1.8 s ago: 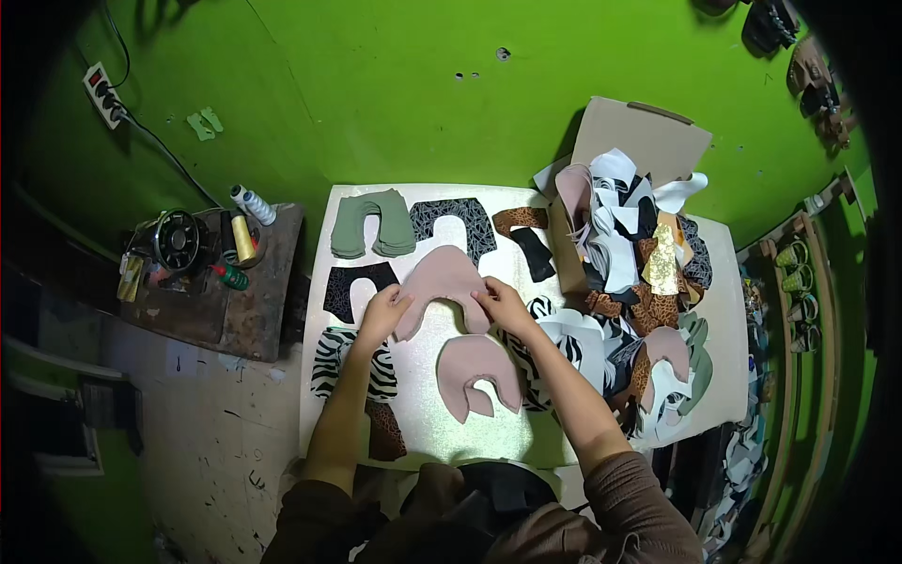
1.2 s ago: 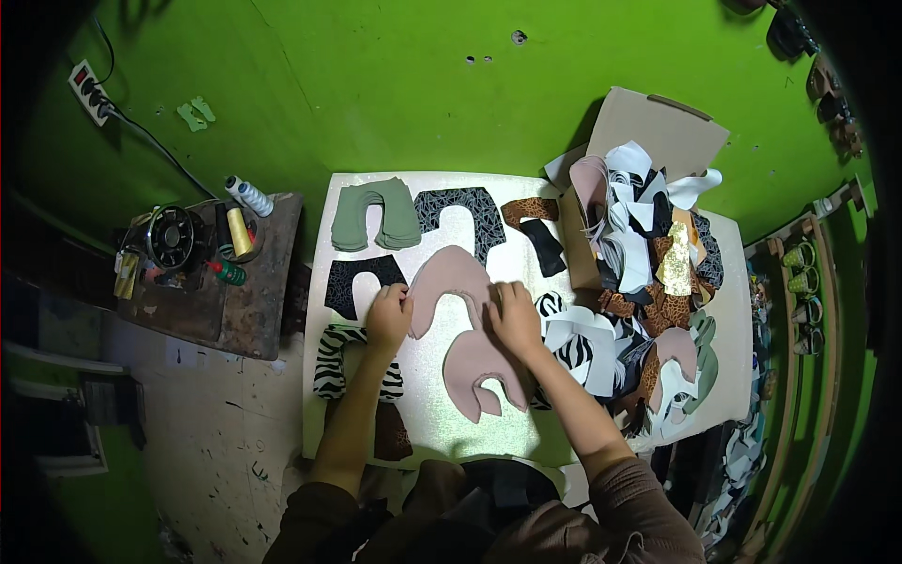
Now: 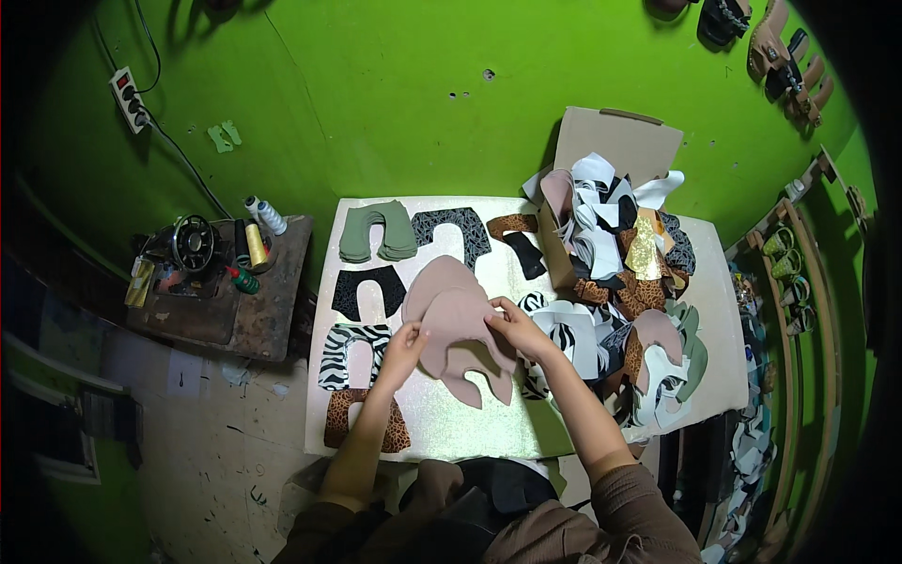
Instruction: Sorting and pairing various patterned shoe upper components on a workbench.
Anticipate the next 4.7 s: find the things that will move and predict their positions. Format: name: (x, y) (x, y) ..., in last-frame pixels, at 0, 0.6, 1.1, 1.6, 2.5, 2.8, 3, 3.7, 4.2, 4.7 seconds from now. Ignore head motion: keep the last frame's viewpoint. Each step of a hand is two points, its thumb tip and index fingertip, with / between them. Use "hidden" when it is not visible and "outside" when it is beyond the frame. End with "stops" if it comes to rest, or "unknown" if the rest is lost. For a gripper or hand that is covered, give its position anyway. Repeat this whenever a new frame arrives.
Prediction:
pink U-shaped shoe upper: (458, 314) (445, 281) (444, 279) (444, 279) hidden hidden hidden hidden hidden hidden
pink U-shaped shoe upper: (467, 362) (467, 362) (467, 362) (462, 364) (445, 276) (452, 282) stops
left hand: (428, 332)/(428, 328) (418, 288)/(411, 287) (432, 332)/(426, 325) (449, 366)/(441, 361) (411, 296)/(401, 290) (430, 318)/(416, 287) (430, 317)/(415, 289) (449, 335)/(437, 328) (509, 357)/(497, 357) (592, 346)/(595, 334)
right hand: (485, 318)/(484, 309) (469, 287)/(473, 278) (479, 321)/(480, 315) (472, 367)/(479, 352) (474, 285)/(479, 276) (473, 310)/(484, 296) (478, 309)/(487, 296) (488, 344)/(486, 333) (541, 355)/(536, 345) (648, 322)/(652, 303)

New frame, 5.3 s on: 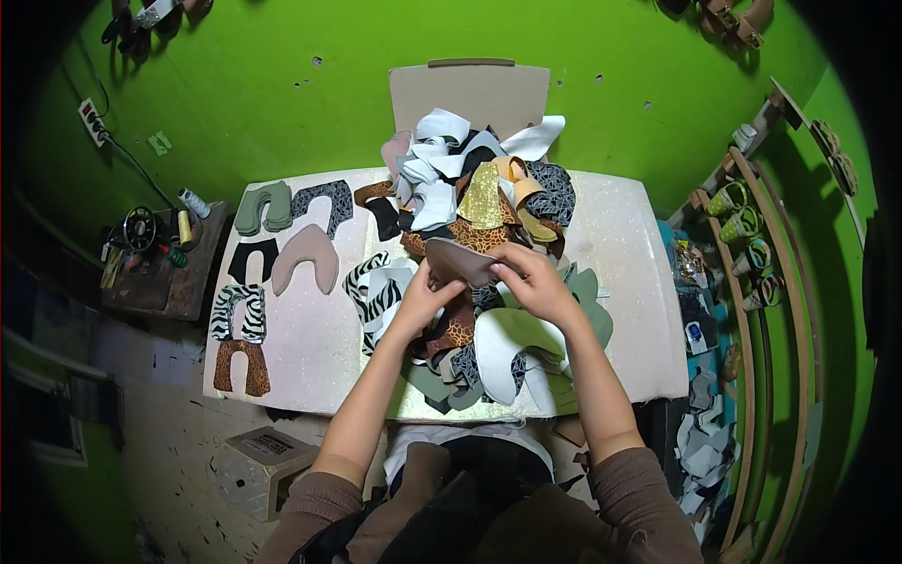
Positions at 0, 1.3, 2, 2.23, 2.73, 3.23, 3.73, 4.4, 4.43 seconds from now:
pink U-shaped shoe upper: (459, 261) (352, 253) (311, 265) (282, 261) (268, 259) (301, 243) stops
pink shoe upper with white backing: hidden (417, 232) (330, 296) (307, 318) (324, 318) stops
left hand: (461, 282)/(451, 259) (338, 274)/(361, 281) (305, 286)/(323, 291) (282, 281)/(299, 286) (266, 275)/(282, 280) (292, 264)/(295, 264) (301, 288)/(301, 280) (320, 322)/(321, 311) (320, 322)/(322, 314)
right hand: (495, 268)/(491, 260) (452, 203)/(450, 197) (349, 298)/(342, 282) (323, 304)/(328, 294) (331, 294)/(338, 278) (337, 262)/(339, 259) (341, 284)/(343, 267) (329, 319)/(328, 316) (329, 319)/(328, 315)

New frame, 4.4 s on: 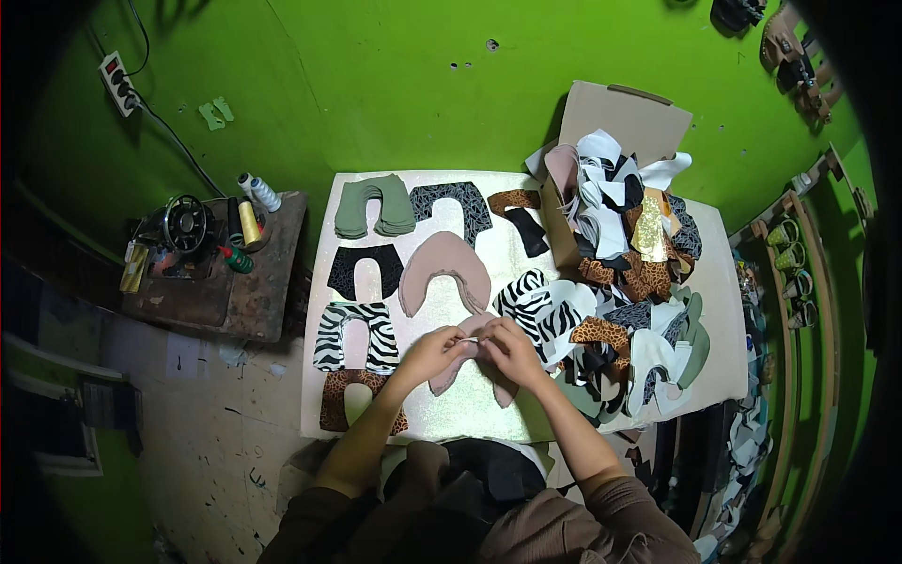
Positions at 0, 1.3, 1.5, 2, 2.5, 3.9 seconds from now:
pink shoe upper with white backing: (472, 340) (471, 302) (459, 273) (443, 257) stops
left hand: (465, 345)/(462, 335) (439, 335)/(436, 320) (427, 308)/(423, 294) (408, 283)/(404, 274) (417, 279)/(407, 262) (462, 354)/(461, 342)
right hand: (488, 345)/(487, 341) (496, 325)/(487, 314) (488, 298)/(478, 283) (475, 272)/(468, 255) (480, 273)/(474, 258) (486, 345)/(486, 337)

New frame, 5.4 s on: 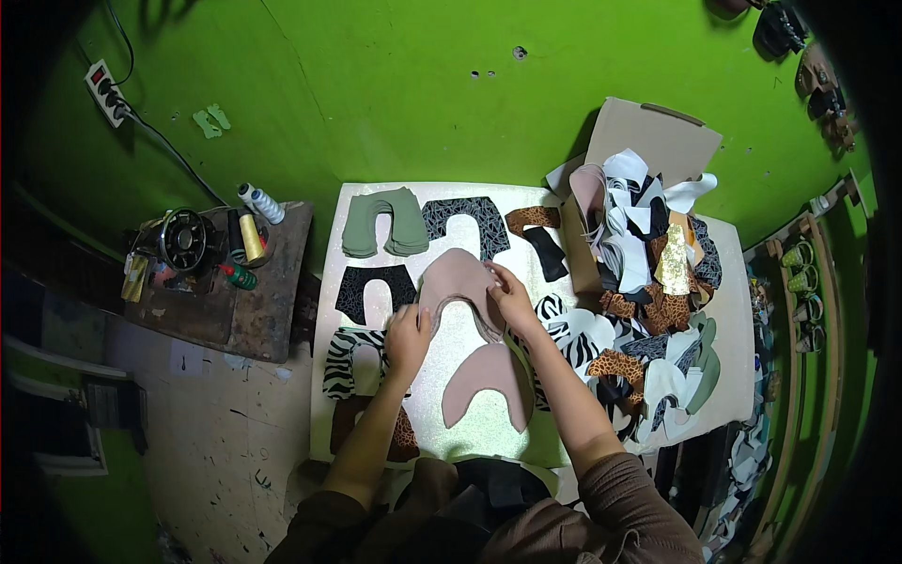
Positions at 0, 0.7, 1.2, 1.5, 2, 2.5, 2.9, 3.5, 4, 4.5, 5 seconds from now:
pink shoe upper with white backing: (489, 368) (489, 368) (485, 376) (486, 364) (468, 311) (459, 273) stops
left hand: (429, 312)/(420, 306) (450, 343)/(440, 315) (477, 371)/(471, 355) (464, 366)/(466, 364) (440, 325)/(435, 320) (429, 282)/(421, 281) (432, 289)/(423, 283) unknown
right hand: (490, 291)/(485, 266) (492, 344)/(496, 316) (503, 362)/(500, 343) (499, 371)/(498, 365) (500, 328)/(494, 319) (494, 295)/(492, 279) (497, 300)/(497, 283) (464, 304)/(471, 274) (490, 343)/(488, 327) (528, 377)/(534, 378) (661, 357)/(657, 349)

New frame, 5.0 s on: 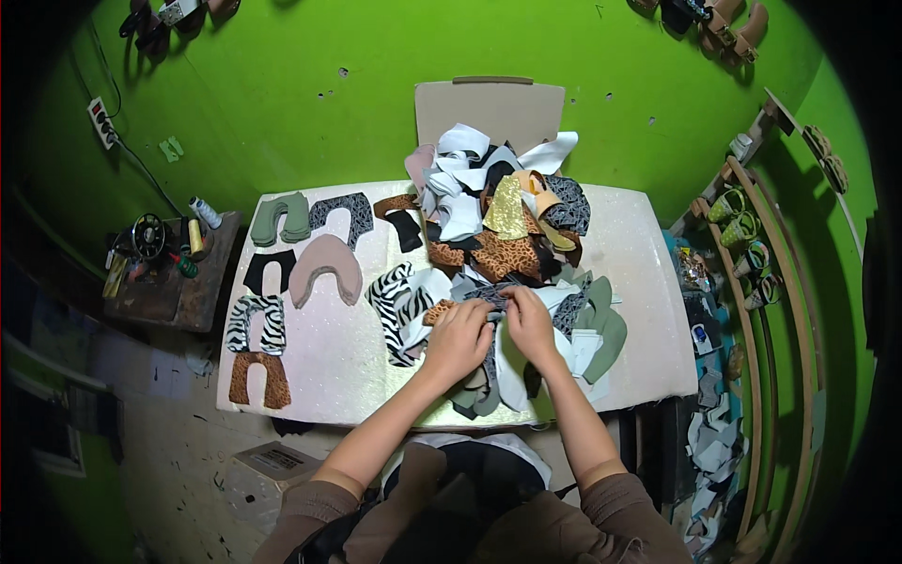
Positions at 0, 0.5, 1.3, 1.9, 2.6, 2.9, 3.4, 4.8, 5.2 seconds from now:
pink shoe upper with white backing: (512, 360) (508, 341) (517, 290) (420, 297) (341, 328) (348, 331) (346, 333) (328, 267) (329, 256)
left hand: (487, 326)/(487, 308) (492, 346)/(486, 333) (473, 327)/(467, 315) (397, 315)/(405, 295) (322, 339)/(323, 329) (333, 353)/(329, 330) (334, 357)/(328, 329) (307, 284)/(306, 280) (310, 269)/(307, 266)
right hand: (509, 304)/(503, 296) (520, 332)/(512, 307) (526, 275)/(528, 263) (457, 294)/(457, 263) (364, 326)/(370, 311) (374, 340)/(375, 325) (370, 344)/(373, 321) (351, 281)/(356, 270) (353, 263)/(356, 251)

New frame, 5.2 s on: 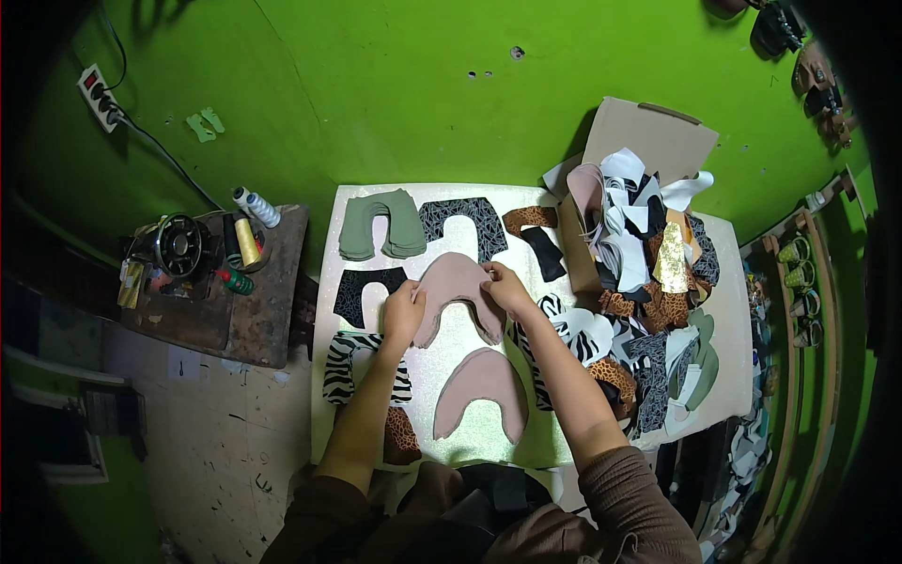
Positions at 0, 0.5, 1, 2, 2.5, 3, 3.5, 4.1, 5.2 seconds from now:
small bunch of pink shoe uppers: (482, 375) (482, 375) (482, 375) (479, 377) (479, 380) (483, 371) (483, 356) (460, 380) (473, 361)
left hand: (424, 290)/(416, 284) (429, 300)/(420, 285) (443, 350)/(441, 326) (461, 384)/(465, 374) (468, 383)/(465, 364) (455, 380)/(462, 370) (442, 371)/(467, 370) (417, 344)/(444, 340) (460, 368)/(466, 353)
right hand: (481, 285)/(479, 268) (490, 287)/(489, 273) (487, 349)/(482, 332) (493, 371)/(487, 362) (492, 377)/(485, 367) (505, 382)/(498, 375) (507, 361)/(500, 337) (505, 362)/(493, 358) (502, 334)/(498, 322)

